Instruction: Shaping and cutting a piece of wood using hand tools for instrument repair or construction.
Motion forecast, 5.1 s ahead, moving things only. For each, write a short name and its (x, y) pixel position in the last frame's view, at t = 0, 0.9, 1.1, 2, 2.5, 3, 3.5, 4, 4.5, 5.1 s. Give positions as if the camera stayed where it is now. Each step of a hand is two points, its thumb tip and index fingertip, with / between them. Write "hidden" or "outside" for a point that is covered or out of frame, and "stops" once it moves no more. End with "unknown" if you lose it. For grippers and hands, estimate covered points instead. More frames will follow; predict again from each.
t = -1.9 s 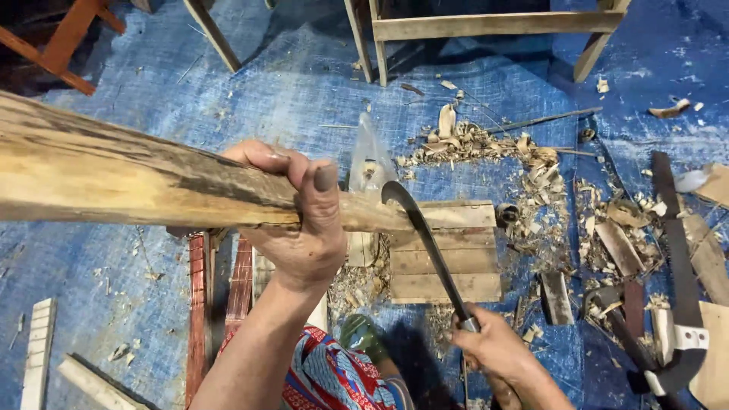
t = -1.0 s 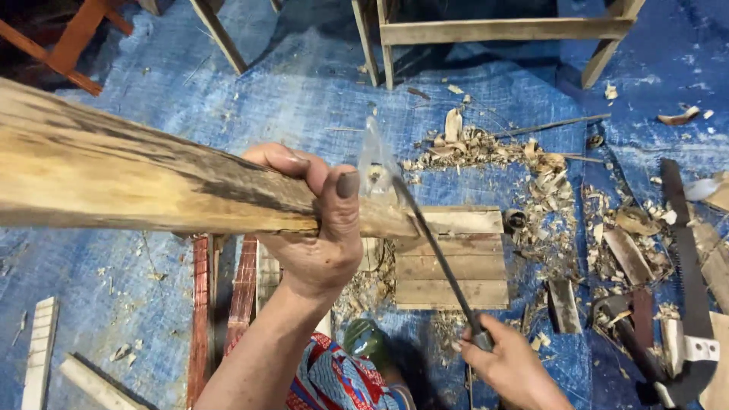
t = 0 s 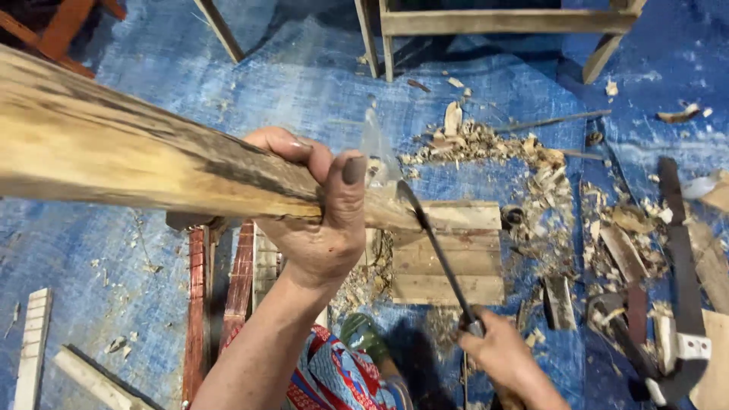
long pale wooden stick: (264, 184) (258, 189) (258, 183) (262, 177) (252, 183) (257, 189) (257, 177) (250, 185) (256, 176) (255, 180)
hooked billhook knife: (452, 281) (452, 277) (455, 280) (461, 281) (458, 279) (452, 279) (452, 277) (467, 279) (453, 278) (454, 277)
left hand: (351, 157)/(302, 153) (341, 157)/(290, 158) (340, 153)/(292, 153) (339, 142)/(291, 144) (337, 150)/(287, 154) (342, 158)/(293, 157) (341, 146)/(294, 148) (327, 147)/(281, 152) (335, 143)/(292, 148) (340, 150)/(291, 153)
right hand: (459, 337)/(457, 330) (452, 337)/(467, 311) (454, 338)/(458, 333) (458, 343)/(464, 338) (460, 336)/(464, 335) (456, 333)/(455, 326) (456, 325)/(462, 327) (466, 349)/(471, 340) (454, 334)/(462, 310) (455, 332)/(455, 323)

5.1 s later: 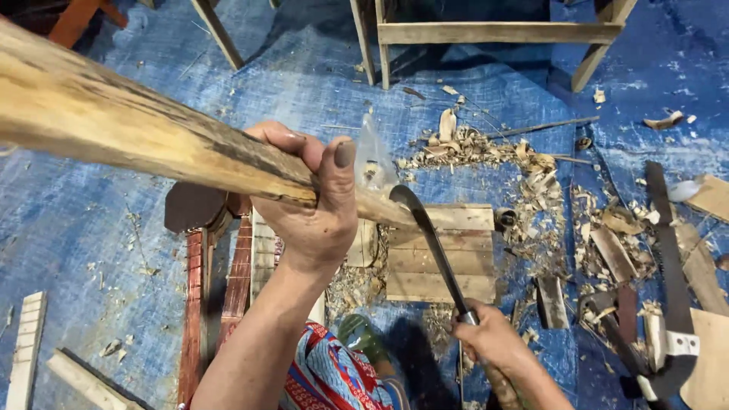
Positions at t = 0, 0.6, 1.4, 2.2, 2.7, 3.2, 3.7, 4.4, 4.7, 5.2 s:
long pale wooden stick: (264, 170) (267, 172) (265, 169) (274, 150) (322, 123) (310, 125) (314, 114) (317, 115) (309, 115) (312, 120)
left hand: (343, 143)/(298, 145) (343, 141)/(299, 144) (340, 141)/(297, 147) (319, 120)/(306, 124) (375, 91)/(341, 95) (364, 92)/(331, 98) (342, 74)/(333, 78) (349, 79)/(334, 85) (344, 82)/(321, 87) (347, 86)/(331, 97)
right hand: (450, 330)/(450, 322) (449, 330)/(457, 306) (451, 328)/(450, 320) (453, 327)/(453, 319) (454, 338)/(457, 308) (455, 333)/(456, 327) (455, 329)/(464, 322) stops

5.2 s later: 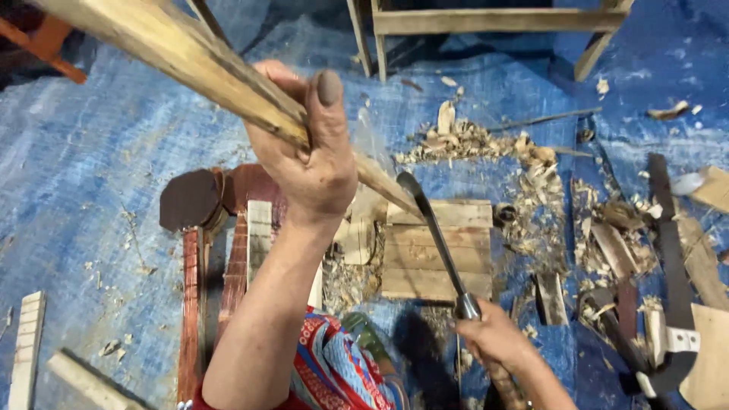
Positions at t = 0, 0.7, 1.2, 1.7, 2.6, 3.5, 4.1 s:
long pale wooden stick: (292, 123) (279, 129) (284, 123) (281, 121) (278, 125) (276, 128) (267, 120)
left hand: (327, 86)/(312, 98) (317, 86)/(298, 96) (321, 76)/(296, 87) (319, 79)/(290, 93) (309, 72)/(287, 93) (307, 84)/(283, 92) (289, 72)/(278, 91)

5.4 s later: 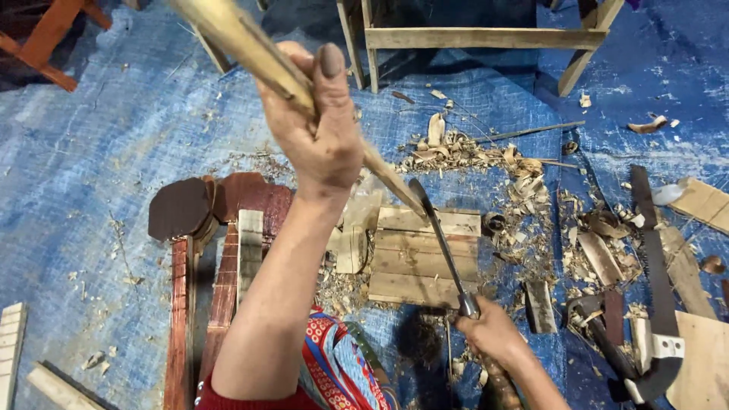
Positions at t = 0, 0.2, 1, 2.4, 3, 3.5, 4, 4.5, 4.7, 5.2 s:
long pale wooden stick: (303, 100) (296, 101) (288, 107) (284, 104) (286, 103) (299, 99) (295, 111) (286, 113) (270, 131) (288, 156)
hooked billhook knife: (453, 271) (469, 260) (464, 255) (450, 267) (454, 264) (459, 266) (458, 264) (452, 272) (491, 279) (520, 302)
left hand: (330, 64)/(323, 70) (311, 56)/(296, 69) (302, 62)/(292, 75) (304, 60)/(294, 78) (303, 60)/(295, 72) (317, 57)/(307, 68) (296, 54)/(289, 70) (282, 61)/(276, 80) (253, 75)/(254, 94) (197, 85)/(220, 96)
right hand: (459, 324)/(461, 309) (469, 328)/(468, 318) (463, 327)/(468, 318) (456, 327)/(460, 317) (459, 321)/(457, 310) (470, 319)/(468, 318) (460, 321)/(467, 321) (459, 323)/(459, 318) (476, 305)/(488, 290) (473, 301)/(484, 268)

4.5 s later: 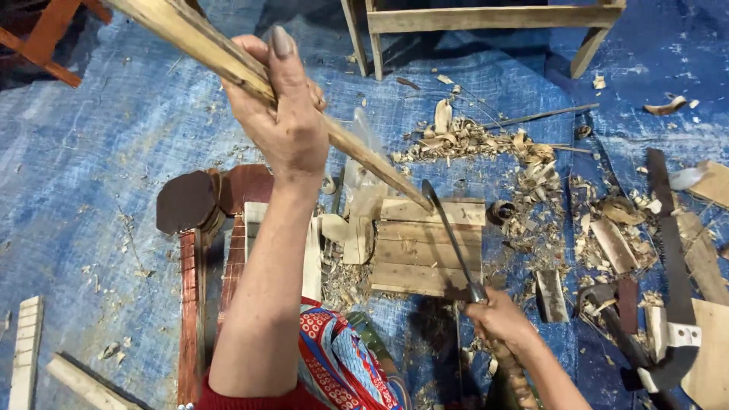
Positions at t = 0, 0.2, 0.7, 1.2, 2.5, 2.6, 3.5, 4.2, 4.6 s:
long pale wooden stick: (285, 100) (269, 119) (291, 146) (333, 177) (284, 167) (279, 161) (491, 142) (484, 196) (488, 207)
hooked billhook knife: (461, 262) (501, 269) (531, 292) (531, 292) (531, 292) (531, 292) (620, 301) (482, 283) (484, 277)
left hand: (279, 43)/(274, 64) (249, 60)/(251, 80) (193, 73)/(219, 85) (228, 75)/(240, 71) (112, 104)/(175, 53) (109, 102)/(182, 47) (442, 73)/(461, 26) (340, 102)/(373, 123) (362, 133)/(385, 121)
right hand: (468, 313)/(468, 308) (486, 295)/(498, 280) (483, 291)/(494, 257) (499, 349)/(495, 344) (504, 319)/(537, 260) (523, 324)/(548, 284) (613, 384)/(589, 366) (479, 350)/(482, 314) (482, 338)/(508, 315)

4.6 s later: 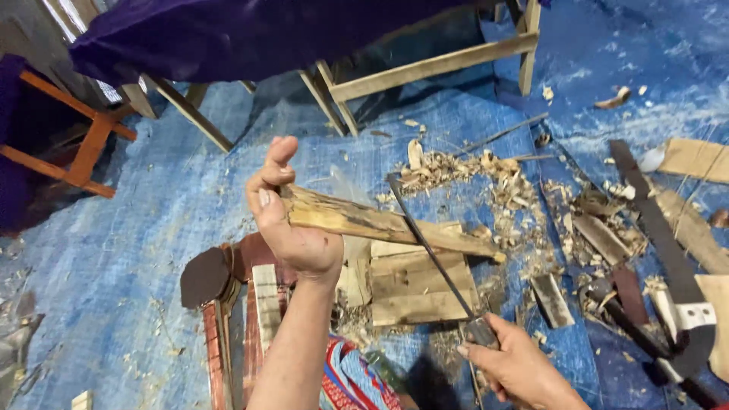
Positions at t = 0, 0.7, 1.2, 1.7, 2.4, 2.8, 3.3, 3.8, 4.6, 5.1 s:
long pale wooden stick: (385, 227) (374, 232) (371, 234) (370, 232) (363, 232) (366, 235) (362, 234) (366, 232) (365, 228) (370, 233)
hooked billhook knife: (452, 287) (432, 298) (427, 312) (435, 304) (438, 310) (443, 306) (442, 299) (433, 320) (440, 311) (481, 295)
left hand: (268, 196)/(289, 183) (262, 202)/(275, 175) (276, 207)/(280, 179) (267, 202)/(282, 181) (274, 205)/(280, 184) (266, 206)/(277, 186) (263, 202)/(277, 177) stops
right hand: (463, 345)/(491, 319) (449, 367)/(460, 332) (444, 388)/(451, 376) (451, 373)/(464, 339) (448, 384)/(455, 371) (456, 377)/(465, 364) (458, 366)/(462, 344) (458, 390)/(474, 355) (459, 383)/(465, 371) (480, 341)/(487, 340)

